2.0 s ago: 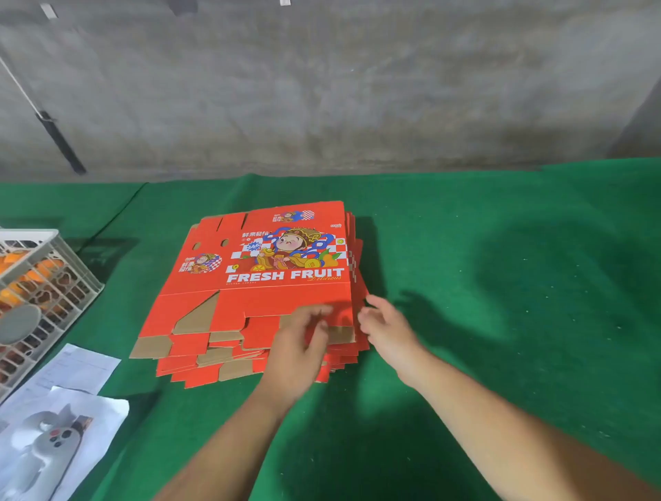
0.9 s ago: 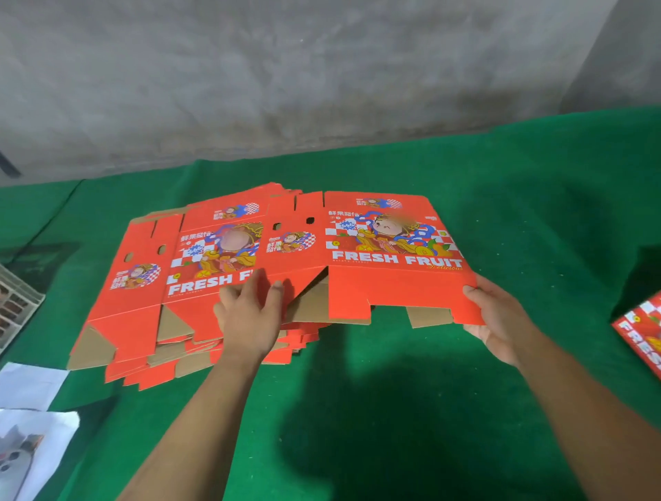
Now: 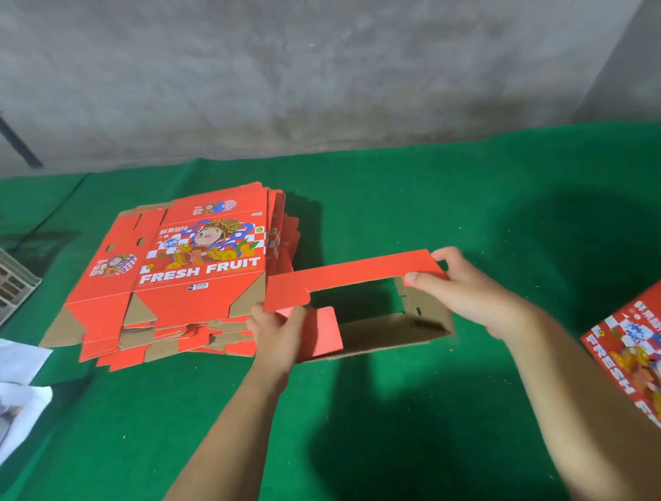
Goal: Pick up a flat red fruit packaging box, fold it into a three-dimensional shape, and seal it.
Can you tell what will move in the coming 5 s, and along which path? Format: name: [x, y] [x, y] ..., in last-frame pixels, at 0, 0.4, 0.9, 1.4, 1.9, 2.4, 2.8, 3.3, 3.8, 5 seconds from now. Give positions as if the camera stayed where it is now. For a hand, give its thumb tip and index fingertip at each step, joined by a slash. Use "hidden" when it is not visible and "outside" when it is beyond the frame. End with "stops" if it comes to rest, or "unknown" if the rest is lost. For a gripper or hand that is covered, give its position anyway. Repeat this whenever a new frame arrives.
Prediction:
red fruit packaging box: [359, 304] [351, 277] [311, 254] [331, 284] [330, 294] [332, 298] [319, 302] [326, 304] [342, 314] [345, 235]
left hand: [312, 305]/[288, 300] [306, 292]/[301, 286] [334, 286]/[308, 256] [291, 270]/[270, 240] [292, 277]/[289, 262] [294, 280]/[268, 249] [305, 286]/[313, 259] [308, 244]/[310, 234] [331, 281]/[312, 249] [306, 275]/[305, 250]
right hand: [408, 274]/[420, 266] [370, 210]/[388, 175] [344, 285]/[370, 245] [403, 265]/[395, 252] [456, 263]/[472, 228] [355, 280]/[361, 233] [374, 279]/[410, 217] [403, 261]/[411, 285] [371, 296]/[402, 257] [423, 282]/[439, 244]

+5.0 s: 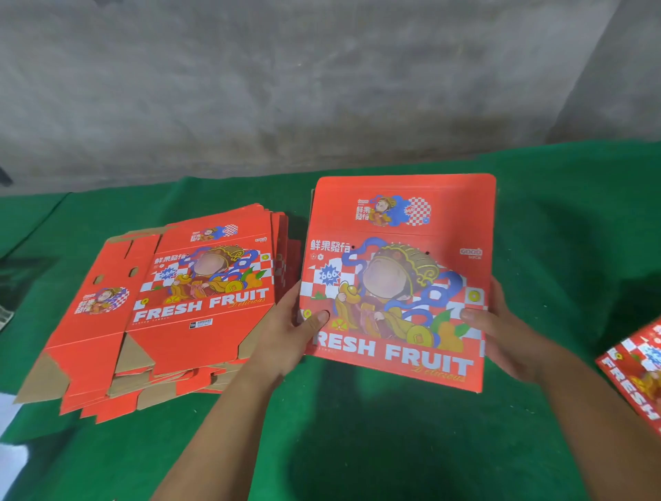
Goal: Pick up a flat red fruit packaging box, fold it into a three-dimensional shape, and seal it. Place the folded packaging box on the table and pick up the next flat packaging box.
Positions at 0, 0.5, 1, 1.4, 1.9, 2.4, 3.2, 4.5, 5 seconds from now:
red fruit packaging box: [399, 281] [390, 196] [388, 190] stops
red fruit packaging box: [170, 296] [170, 296] [188, 295] [295, 289] [381, 292] [396, 311] [385, 339] [364, 322] [368, 316]
left hand: [327, 311]/[324, 283] [317, 289]/[306, 273] [288, 304]/[282, 272] [278, 303]/[266, 287] [282, 285]/[273, 288] [305, 301]/[343, 309] [345, 324]/[293, 283] [274, 312]/[213, 293] [257, 284]/[273, 285]
right hand: [455, 316]/[464, 273] [372, 232]/[428, 209] [302, 279]/[309, 278] [374, 293]/[371, 286] [462, 283]/[457, 295] [453, 311]/[466, 313] [453, 293]/[455, 273] [512, 281]/[499, 265] [494, 288]/[445, 287]

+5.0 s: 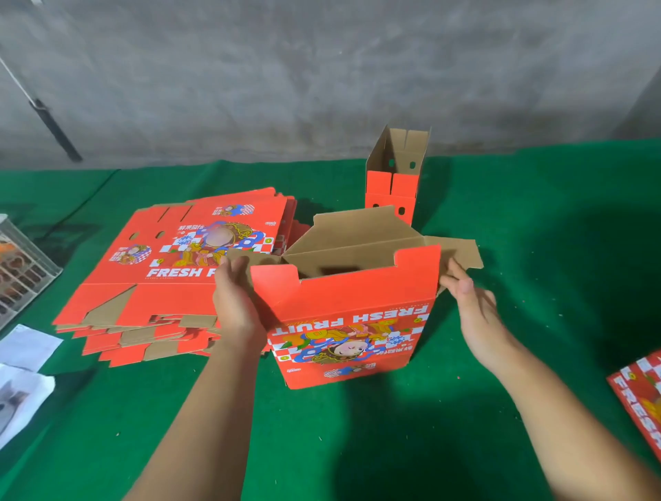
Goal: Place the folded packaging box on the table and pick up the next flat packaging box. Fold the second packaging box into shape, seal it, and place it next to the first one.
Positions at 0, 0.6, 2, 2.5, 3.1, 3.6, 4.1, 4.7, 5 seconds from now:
red fruit packaging box: [349, 300] [357, 292] [375, 319] [415, 287] [405, 264] [381, 200] [373, 194] [358, 186] [358, 186]
red fruit packaging box: [181, 263] [181, 263] [181, 263] [181, 263] [181, 263] [181, 263] [181, 263] [184, 268] [255, 270]
left hand: [238, 255]/[258, 259] [288, 280]/[280, 246] [300, 262]/[310, 279] [326, 288]/[314, 256] [341, 293]/[332, 268] [344, 266]/[339, 255] [340, 269]/[339, 260] [274, 281]/[256, 256] [326, 299]/[326, 273]
right hand: [463, 279]/[425, 278] [421, 292]/[463, 229] [425, 255]/[427, 253] [487, 258]/[455, 275] [441, 316]/[471, 271] [371, 226]/[406, 214] [380, 236]/[386, 228] [282, 268]/[284, 256] [317, 261]/[314, 251]

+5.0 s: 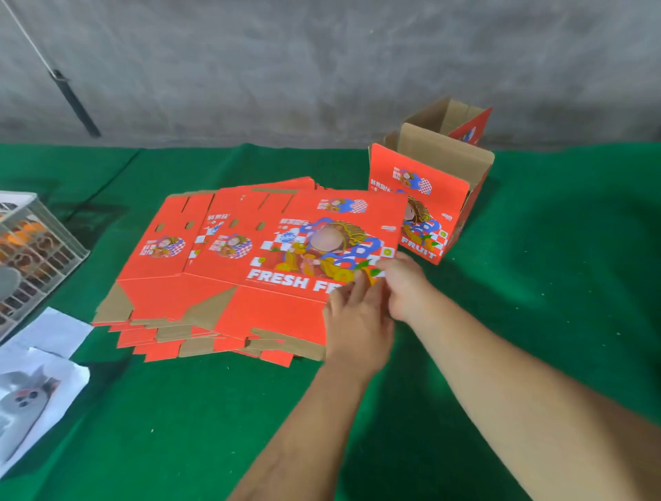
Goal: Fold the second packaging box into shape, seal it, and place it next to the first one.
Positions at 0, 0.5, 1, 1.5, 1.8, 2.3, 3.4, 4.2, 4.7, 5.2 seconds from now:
red fruit packaging box: [299, 271] [428, 296] [438, 324] [435, 360] [425, 369] [453, 361] [439, 323] [404, 338] [410, 332] [412, 330]
left hand: [385, 312]/[384, 281] [321, 286]/[293, 281] [349, 290]/[358, 316] [342, 273]/[363, 306] [378, 300]/[361, 275] [448, 305]/[461, 263] [362, 302]/[339, 273] [337, 335]/[346, 321] [341, 295]/[350, 287] [341, 291]/[316, 235]
right hand: [372, 266]/[369, 256] [534, 304]/[529, 287] [527, 294]/[516, 297] [570, 256]/[523, 280] [483, 278]/[489, 267] [430, 272]/[458, 230] [622, 266]/[608, 274] [527, 290]/[497, 285] [495, 307]/[495, 291] [490, 325]/[547, 270]

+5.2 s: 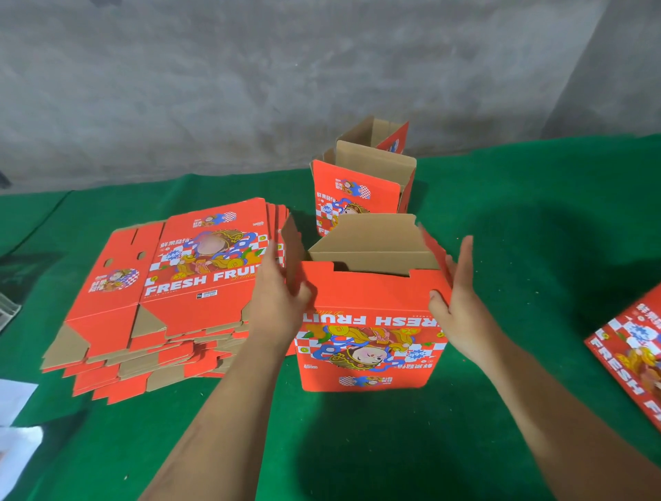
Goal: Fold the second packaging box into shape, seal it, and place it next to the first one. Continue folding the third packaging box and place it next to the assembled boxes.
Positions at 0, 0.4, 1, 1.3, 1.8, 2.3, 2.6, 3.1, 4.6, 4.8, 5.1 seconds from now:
red fruit packaging box: [372, 310] [398, 307] [438, 296] [393, 293] [397, 285] [400, 306] [417, 311] [460, 311] [355, 184] [387, 204] [387, 204]
left hand: [305, 286]/[274, 240] [305, 293]/[313, 267] [346, 283]/[326, 235] [339, 253]/[325, 237] [345, 247]/[329, 252] [360, 302]/[326, 269] [304, 259]/[307, 275] [334, 273]/[362, 298] [325, 276]/[320, 260] [297, 272]/[282, 256] [283, 292]/[273, 281]
right hand: [432, 292]/[463, 237] [442, 296]/[437, 254] [441, 290]/[432, 250] [441, 290]/[430, 251] [431, 299]/[416, 276] [393, 297]/[410, 251] [417, 250]/[424, 255] [483, 260]/[480, 261] [337, 240]/[362, 210] [322, 260]/[338, 238] [309, 275]/[320, 262]

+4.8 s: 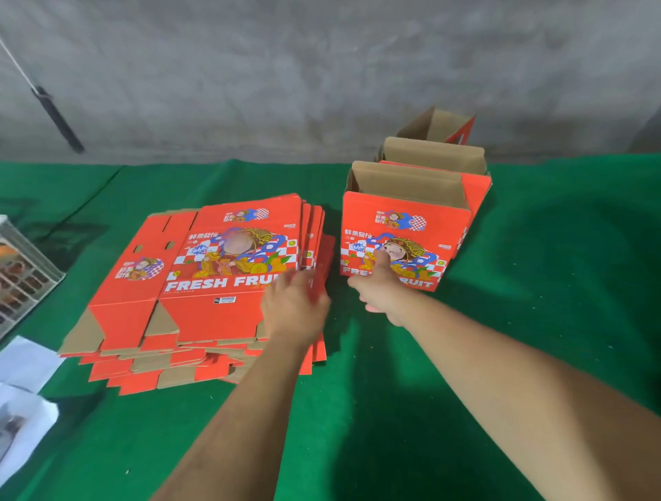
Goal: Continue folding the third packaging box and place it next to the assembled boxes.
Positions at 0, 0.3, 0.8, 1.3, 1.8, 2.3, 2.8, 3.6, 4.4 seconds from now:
red fruit packaging box: [198, 273] [206, 277] [296, 261] [399, 287] [446, 308] [478, 377] [454, 338] [432, 366] [426, 361]
left hand: [323, 292]/[309, 270] [305, 311]/[296, 296] [354, 332]/[342, 304] [294, 312]/[256, 301] [350, 325]/[326, 307] [390, 334]/[404, 343] [362, 316]/[349, 317] [315, 321]/[328, 292] [391, 335]/[385, 306]
right hand: [353, 280]/[375, 256] [336, 296]/[350, 280] [387, 286]/[382, 273] [513, 333]/[505, 322] [560, 354]/[549, 331] [577, 354]/[568, 370] [531, 368]/[526, 336] [564, 327]/[583, 310] [433, 343]/[433, 301]

